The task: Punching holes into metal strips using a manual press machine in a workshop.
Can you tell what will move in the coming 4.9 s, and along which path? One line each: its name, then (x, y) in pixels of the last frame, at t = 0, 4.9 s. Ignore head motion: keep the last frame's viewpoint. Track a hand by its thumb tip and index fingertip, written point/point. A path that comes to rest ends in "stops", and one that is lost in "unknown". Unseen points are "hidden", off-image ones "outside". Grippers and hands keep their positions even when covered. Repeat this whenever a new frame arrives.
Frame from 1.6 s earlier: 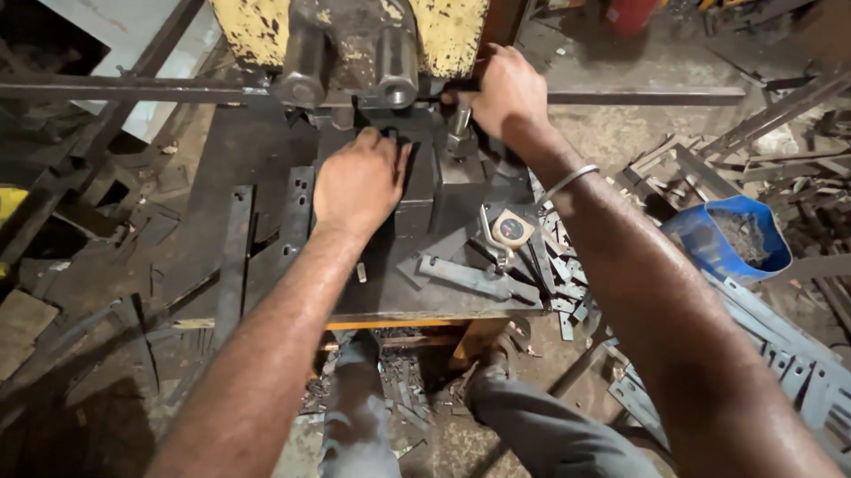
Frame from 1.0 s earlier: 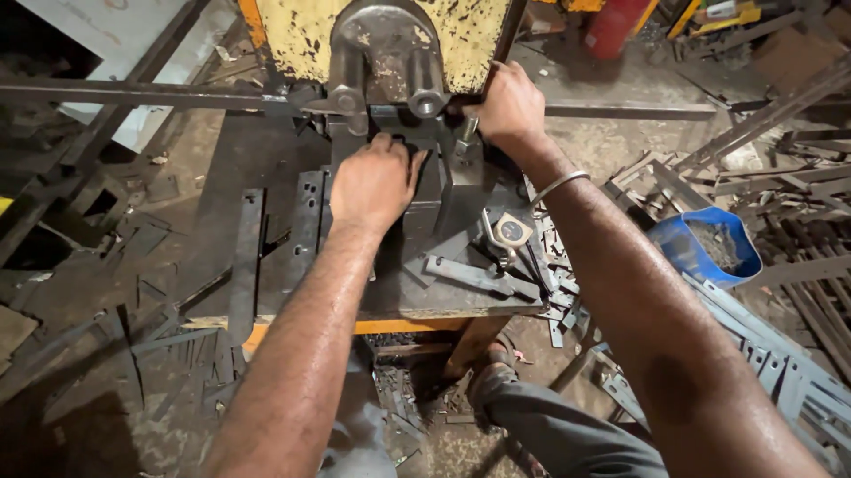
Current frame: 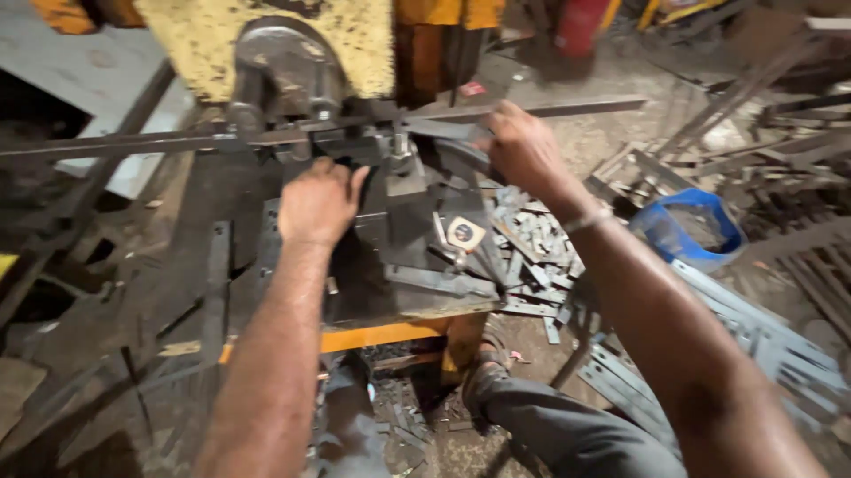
right hand: (474, 142)/(482, 120) (710, 444)/(727, 420)

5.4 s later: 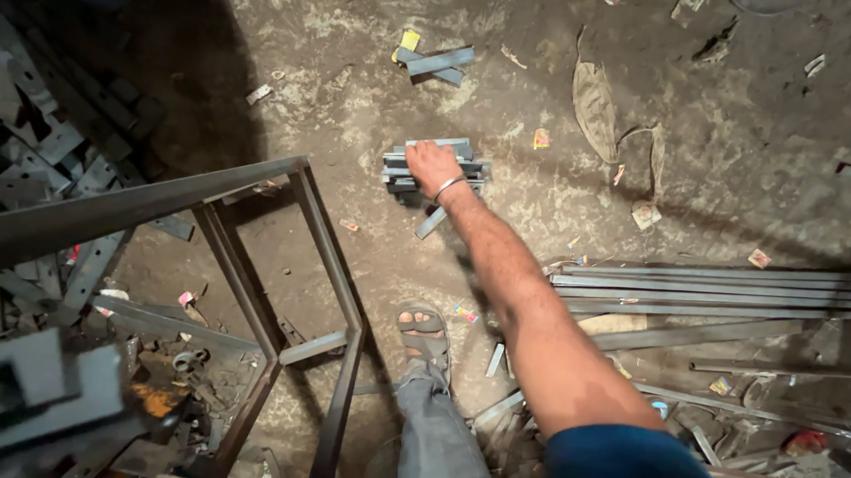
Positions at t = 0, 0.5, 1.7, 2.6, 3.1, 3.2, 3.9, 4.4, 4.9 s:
bundle of grey metal strips: (436, 151) (477, 274) outside outside outside outside outside outside hidden
right hand: (421, 172)/(414, 157) (473, 256)/(482, 229) outside outside outside outside unknown

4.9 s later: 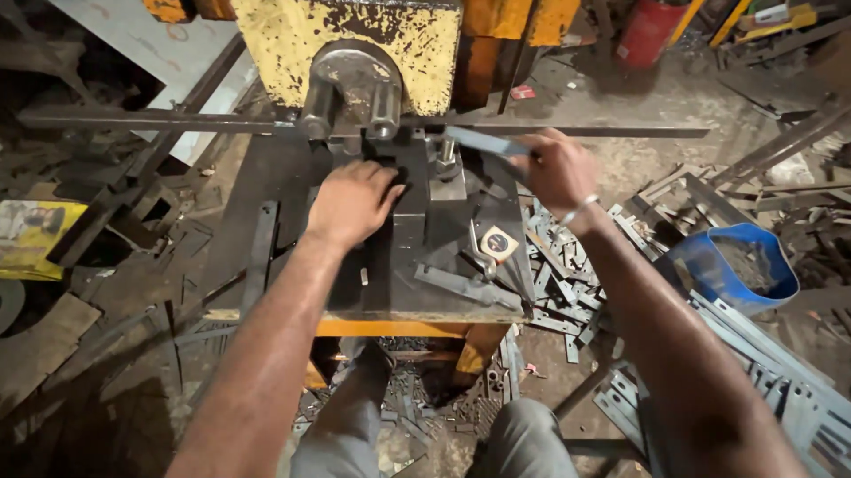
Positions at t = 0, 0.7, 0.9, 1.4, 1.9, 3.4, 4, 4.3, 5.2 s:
short grey metal strip: (487, 142) (425, 121) (425, 119) (433, 114) (435, 114) hidden (445, 107) (439, 106) (423, 106)
left hand: (401, 189)/(391, 176) (408, 187)/(388, 166) (410, 183)/(389, 159) (411, 176)/(384, 156) (413, 176)/(382, 158) (412, 167)/(381, 147) (414, 171)/(386, 153) (417, 179)/(398, 152) (415, 178)/(397, 150)
right hand: (514, 158)/(514, 147) (440, 129)/(448, 102) (444, 126)/(452, 102) (444, 120)/(455, 96) (441, 119)/(458, 95) (439, 110)/(462, 99) (439, 116)/(454, 98) (439, 115)/(457, 90) (438, 113)/(449, 96)

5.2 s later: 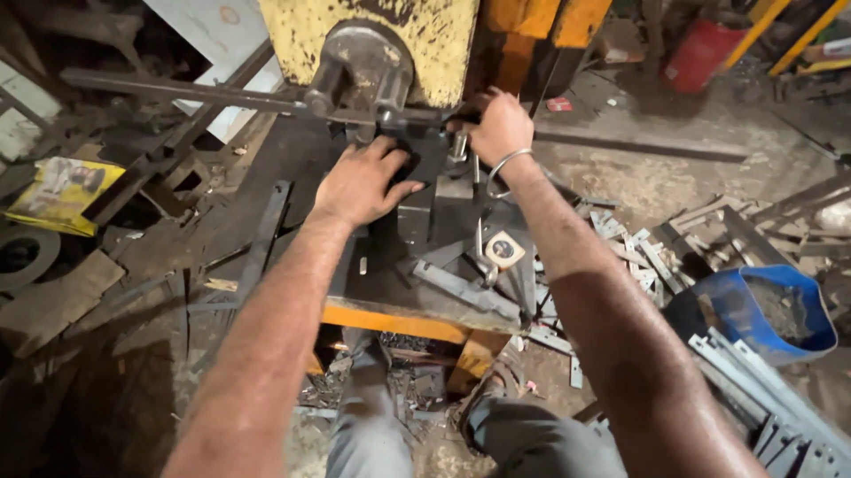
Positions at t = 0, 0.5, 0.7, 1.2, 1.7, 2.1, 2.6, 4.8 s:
left hand: (418, 188)/(405, 159) (416, 193)/(401, 162) (412, 191)/(398, 160) (413, 189)/(389, 152) (414, 186)/(387, 172) stops
right hand: (449, 126)/(463, 111) (444, 131)/(459, 117) (441, 130)/(456, 116) (442, 126)/(462, 101) (445, 126)/(463, 99) (443, 124)/(464, 103) (448, 122)/(453, 103) outside

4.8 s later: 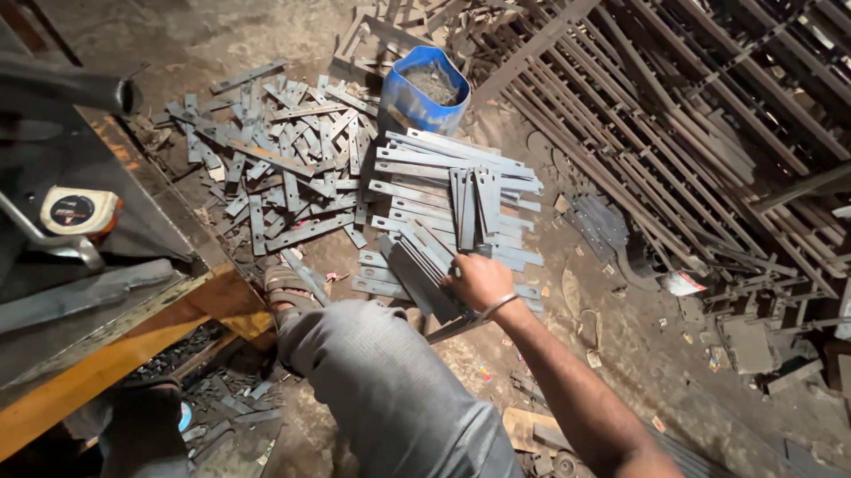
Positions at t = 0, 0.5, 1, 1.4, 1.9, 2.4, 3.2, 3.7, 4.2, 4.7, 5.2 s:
short grey metal strip: hidden hidden (329, 210) (35, 131) outside outside outside outside outside outside outside
right hand: (445, 280)/(459, 272) (457, 273)/(461, 269) (353, 207)/(339, 203) (105, 145)/(77, 118) outside outside outside outside outside outside outside

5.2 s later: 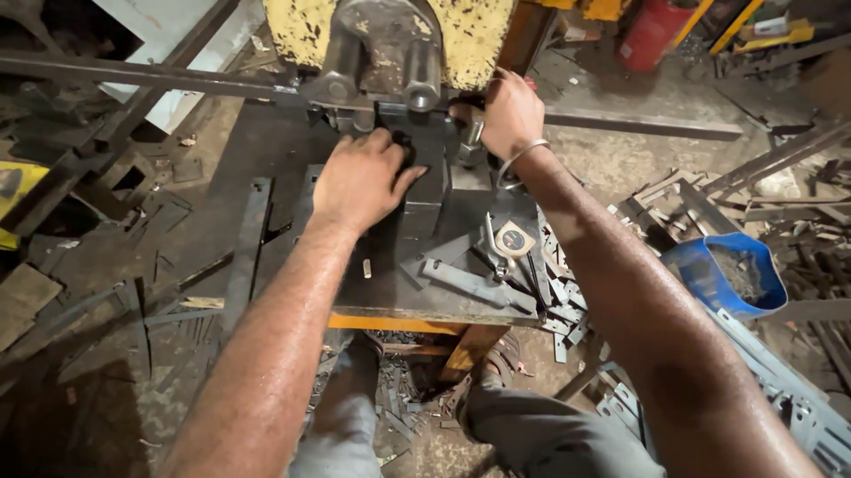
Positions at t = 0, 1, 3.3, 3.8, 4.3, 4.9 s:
short grey metal strip: hidden hidden hidden hidden (686, 393) (467, 193)
right hand: (451, 109)/(469, 82) (449, 108)/(469, 84) (727, 407)/(755, 419) (680, 428)/(697, 437) (696, 410)/(698, 401) (492, 225)/(477, 202)

